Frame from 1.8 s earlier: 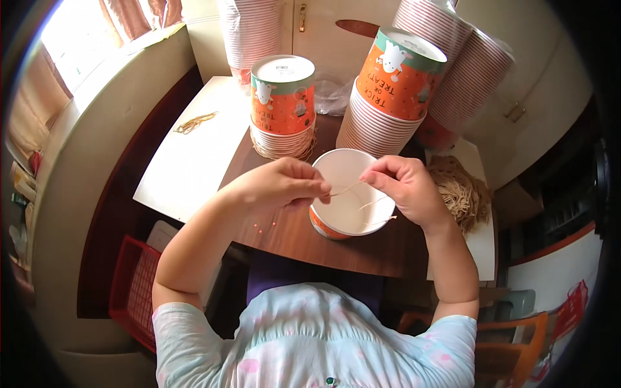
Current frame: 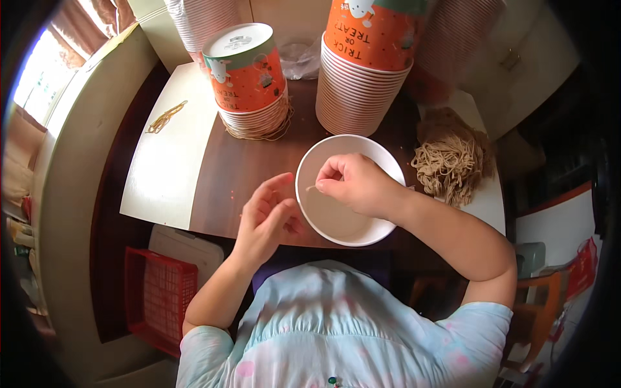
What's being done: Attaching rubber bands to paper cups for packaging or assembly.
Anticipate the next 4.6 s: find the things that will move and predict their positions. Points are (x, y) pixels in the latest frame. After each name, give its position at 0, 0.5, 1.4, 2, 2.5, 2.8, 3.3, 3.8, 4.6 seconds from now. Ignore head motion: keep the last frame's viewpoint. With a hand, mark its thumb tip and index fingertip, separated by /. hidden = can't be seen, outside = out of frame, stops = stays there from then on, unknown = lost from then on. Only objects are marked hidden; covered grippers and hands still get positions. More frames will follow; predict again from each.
orange Halloween paper bucket: (349, 190) (349, 190) (345, 177) (360, 205) (360, 205) (360, 205) (358, 205) (316, 181) (302, 180)
tan twine string: (313, 188) (307, 184) (325, 211) (320, 216) (317, 207) (317, 205) (340, 212) (312, 189) (301, 185)
left hand: (295, 199)/(294, 177) (292, 193)/(294, 183) (281, 238)/(282, 238) (312, 216)/(324, 220) (309, 222)/(316, 221) (317, 227)/(318, 225) (307, 252)/(308, 248) (302, 235)/(300, 231) (303, 239)/(303, 231)
right hand: (320, 182)/(323, 185) (313, 184)/(316, 186) (355, 234)/(358, 214) (323, 225)/(325, 214) (346, 206)/(349, 200) (338, 232)/(338, 225) (328, 260)/(330, 255) (316, 235)/(309, 228) (321, 227)/(311, 224)

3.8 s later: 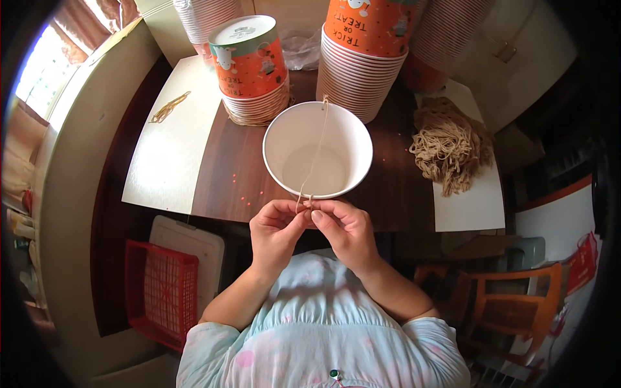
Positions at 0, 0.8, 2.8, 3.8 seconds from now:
orange Halloween paper bucket: (317, 150) (303, 149) (291, 160) (178, 95)
tan twine string: (312, 167) (302, 163) (283, 167) hidden
left hand: (303, 212)/(301, 209) (304, 217)/(304, 208) (290, 221)/(286, 224) (154, 159)/(156, 112)
right hand: (317, 212)/(310, 206) (322, 205)/(312, 202) (304, 216)/(306, 211) (299, 110)/(260, 68)

